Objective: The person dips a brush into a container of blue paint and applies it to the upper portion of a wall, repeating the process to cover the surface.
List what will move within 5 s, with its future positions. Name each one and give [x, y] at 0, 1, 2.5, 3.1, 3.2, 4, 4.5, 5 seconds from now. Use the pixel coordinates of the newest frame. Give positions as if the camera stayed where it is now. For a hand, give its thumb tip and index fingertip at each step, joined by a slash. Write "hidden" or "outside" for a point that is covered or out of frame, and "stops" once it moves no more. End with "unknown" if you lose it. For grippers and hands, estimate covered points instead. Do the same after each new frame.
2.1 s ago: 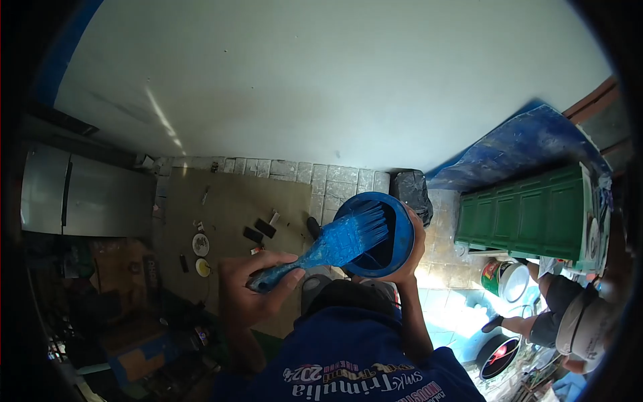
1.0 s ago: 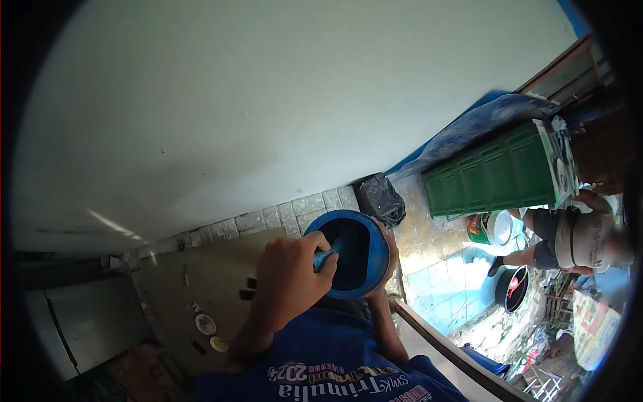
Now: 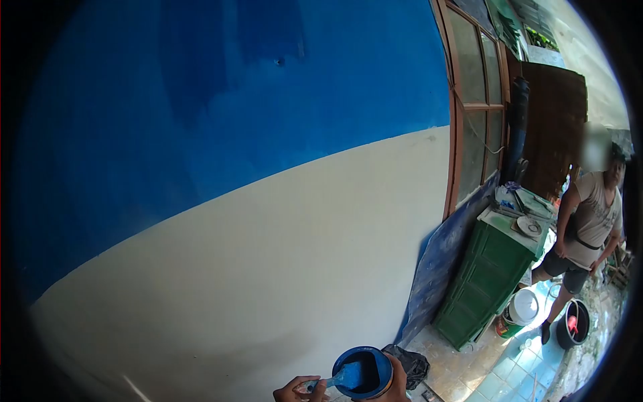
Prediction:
blue paintbrush: [336, 380] [378, 354] [398, 341] [385, 345] [388, 343] [397, 336] [404, 331] [428, 338]
can of blue paint: [363, 374] [397, 342] [419, 328] [420, 332] [424, 332] [440, 329] [451, 327] [459, 338]
left hand: [324, 384]/[318, 379] [353, 363]/[355, 364] [372, 348]/[373, 352] [359, 350]/[353, 349] unknown
right hand: [354, 400]/[380, 353] [402, 369]/[400, 321] [420, 356]/[425, 307] [423, 355]/[427, 311] unknown

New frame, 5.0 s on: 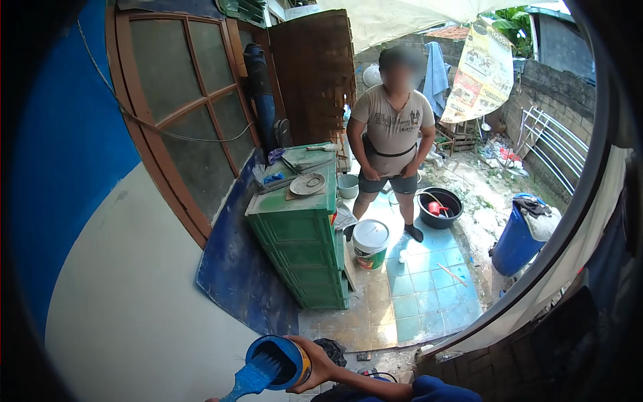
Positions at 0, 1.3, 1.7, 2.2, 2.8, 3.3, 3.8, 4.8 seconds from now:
blue paintbrush: [241, 388] outside outside outside outside outside outside outside
can of blue paint: [277, 364] outside outside outside [443, 395] [443, 391] [444, 396] [444, 400]
left hand: [211, 399]/outside outside outside outside outside outside outside outside
right hand: [291, 387]/[286, 337] outside/[311, 387] outside outside/[378, 394] outside/[461, 374] outside/[454, 373] outside/[457, 377] outside/[458, 378]

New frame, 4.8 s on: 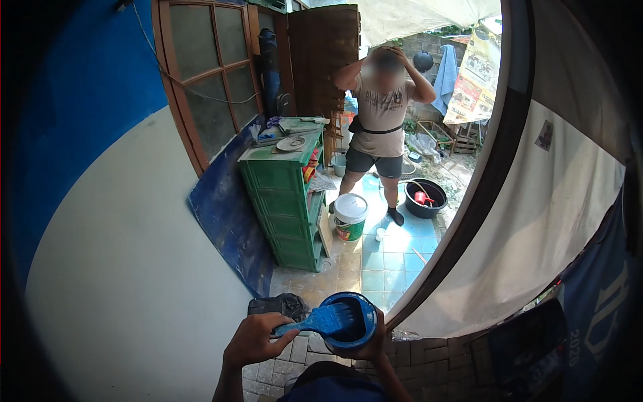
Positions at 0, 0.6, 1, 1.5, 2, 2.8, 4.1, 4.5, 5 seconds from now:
blue paintbrush: [309, 324] [218, 320] [162, 327] [87, 286] hidden [31, 151] hidden hidden hidden
can of blue paint: [348, 323] [245, 318] [197, 316] [186, 296] [196, 274] [214, 295] [198, 268] stops
left hand: [296, 333]/[289, 325] [211, 321]/[208, 317] [165, 328]/[157, 329] [75, 293]/[76, 305] unknown
right hand: [333, 348]/[365, 303] [243, 338]/[235, 320] [197, 330]/[193, 295] [194, 319]/[184, 283] [206, 294]/[199, 259] [239, 323]/[219, 300] [205, 285]/[200, 250] [211, 288]/[207, 247] [206, 287]/[202, 252]

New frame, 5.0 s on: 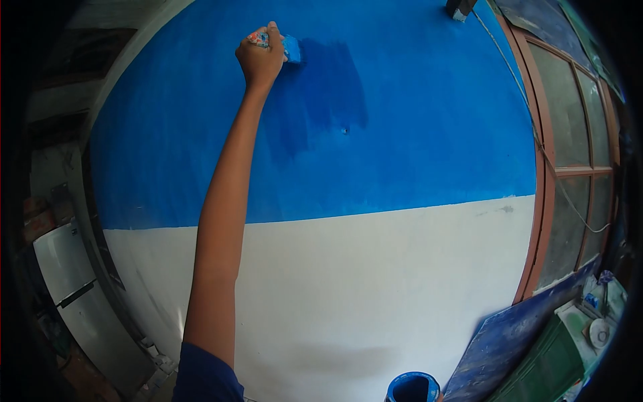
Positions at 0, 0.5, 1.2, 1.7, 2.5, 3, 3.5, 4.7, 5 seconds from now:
blue paintbrush: [278, 45] [306, 127] [338, 121] [323, 104] [318, 119] [323, 156] [328, 137] [331, 92] [331, 93]
can of blue paint: [413, 390] [415, 397] [413, 401] [413, 401] outside outside outside [418, 401] outside
left hand: [278, 23]/[283, 41] [306, 104]/[308, 128] [351, 88]/[338, 113] [323, 73]/[323, 96] [316, 84]/[318, 112] [314, 132]/[322, 153] [331, 110]/[331, 132] [337, 59]/[327, 75] [338, 63]/[329, 81]

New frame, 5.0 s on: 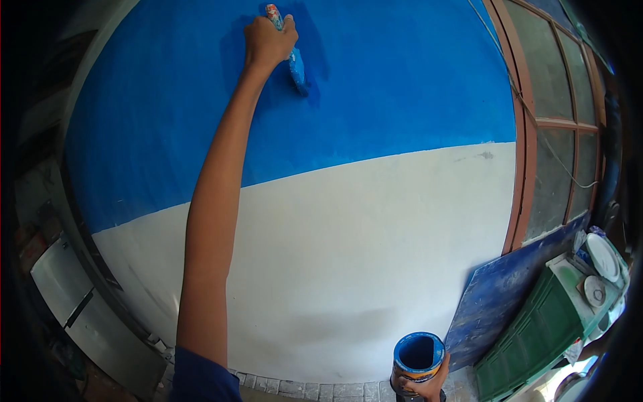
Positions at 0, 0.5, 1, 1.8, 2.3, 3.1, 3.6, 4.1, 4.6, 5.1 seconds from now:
blue paintbrush: [289, 50] [304, 69] [285, 60] [288, 55] [297, 57] [287, 106] [273, 74] [269, 37] [292, 87] [312, 96]
left hand: [294, 21]/[286, 39] [313, 36]/[302, 55] [285, 21]/[280, 42] [294, 21]/[286, 43] [302, 24]/[292, 47] [285, 80]/[291, 102] [271, 49]/[275, 73] [270, 13]/[273, 34] [296, 58]/[293, 78] [313, 61]/[305, 86]

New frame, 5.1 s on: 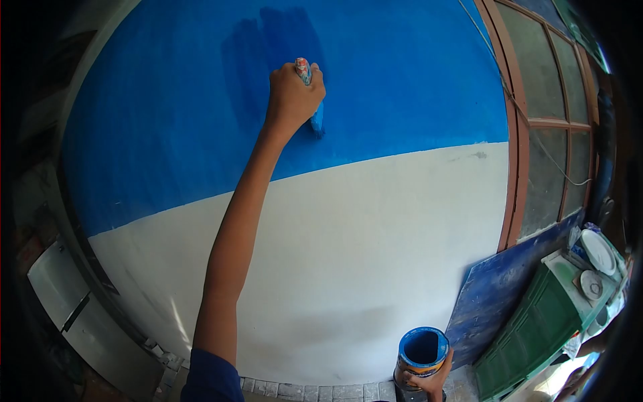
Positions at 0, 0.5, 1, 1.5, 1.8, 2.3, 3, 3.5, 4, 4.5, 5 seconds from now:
blue paintbrush: [311, 98] [308, 55] [289, 45] [306, 94] [295, 53] [287, 64] [308, 68] [315, 136] [285, 107] [243, 139] [265, 67]
left hand: [313, 64]/[305, 88] [313, 26]/[308, 47] [289, 19]/[290, 41] [307, 61]/[302, 91] [296, 26]/[298, 48] [285, 40]/[286, 69] [313, 42]/[306, 71] [310, 112]/[310, 140] [281, 85]/[289, 106] [224, 126]/[241, 129] [277, 76]/[269, 57]

